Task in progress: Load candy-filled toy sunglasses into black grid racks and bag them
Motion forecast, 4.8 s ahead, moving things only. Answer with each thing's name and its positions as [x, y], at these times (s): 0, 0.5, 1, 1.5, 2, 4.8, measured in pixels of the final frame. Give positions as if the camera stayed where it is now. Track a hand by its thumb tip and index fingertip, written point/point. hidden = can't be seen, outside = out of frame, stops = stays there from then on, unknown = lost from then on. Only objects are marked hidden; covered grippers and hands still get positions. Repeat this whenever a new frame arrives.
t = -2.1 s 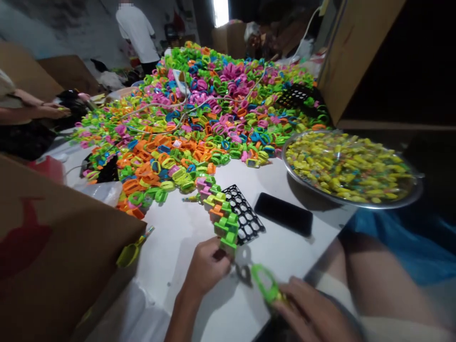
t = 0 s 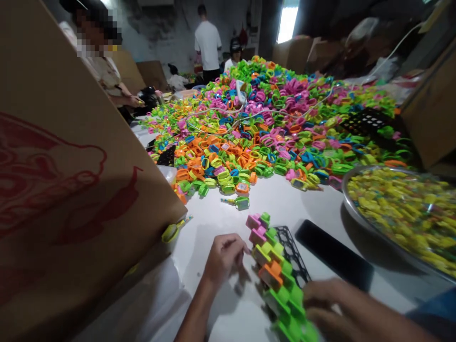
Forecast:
black grid rack with toy sunglasses: [284, 266] [286, 283] [290, 300] [296, 318] [294, 316] [276, 318]
green toy sunglasses: [241, 202] [237, 202] [281, 254] [301, 254] [298, 251] [268, 250]
yellow-green toy sunglasses: [171, 232] [171, 232] [171, 232] [171, 232] [171, 232] [264, 266]
left hand: [247, 244]/[250, 254] [268, 261]/[257, 255] [270, 270]/[255, 265] [274, 273]/[258, 270] [262, 271]/[253, 270] [256, 264]/[247, 249]
right hand: [302, 294]/[291, 293] [236, 203]/[235, 202] [298, 260]/[301, 268] [284, 261]/[288, 269] [284, 260]/[288, 265] [283, 287]/[270, 274]

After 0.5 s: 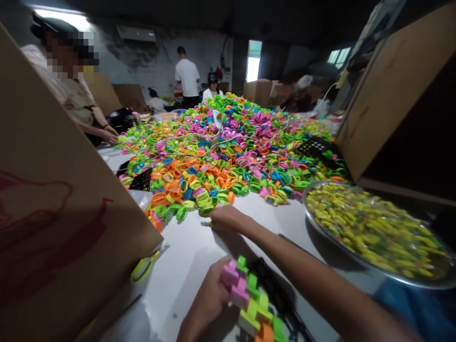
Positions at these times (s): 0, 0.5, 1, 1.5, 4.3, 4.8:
black grid rack with toy sunglasses: [265, 304] [270, 322] [277, 341] [276, 339] outside [265, 326]
green toy sunglasses: [216, 223] [260, 273] [277, 269] [273, 267] [250, 271] hidden
yellow-green toy sunglasses: [142, 269] [142, 269] [142, 269] [142, 269] [245, 289] hidden
black smartphone: [299, 249] [299, 249] [299, 249] [299, 249] [299, 249] [295, 257]
left hand: [247, 283]/[237, 278] [249, 292]/[235, 289] [253, 295]/[238, 295] [242, 295]/[233, 296] [236, 289]/[228, 273] [232, 277]/[227, 264]
right hand: [215, 224]/[214, 223] [275, 275]/[278, 284] [261, 280]/[266, 287] [261, 278]/[265, 284] [263, 308]/[251, 296] [299, 276]/[303, 255]

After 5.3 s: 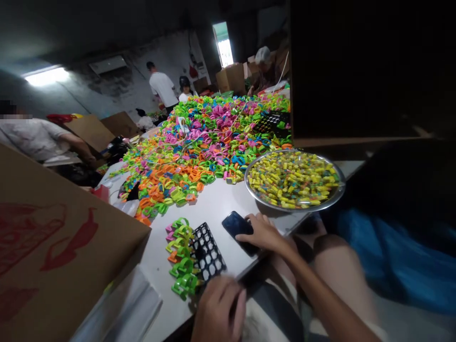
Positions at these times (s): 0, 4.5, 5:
black grid rack with toy sunglasses: [199, 256] [162, 250] [163, 247]
black smartphone: [241, 233] [264, 220] [264, 220]
left hand: [232, 290]/[234, 286] [193, 224]/[194, 216] [193, 201]/[193, 196]

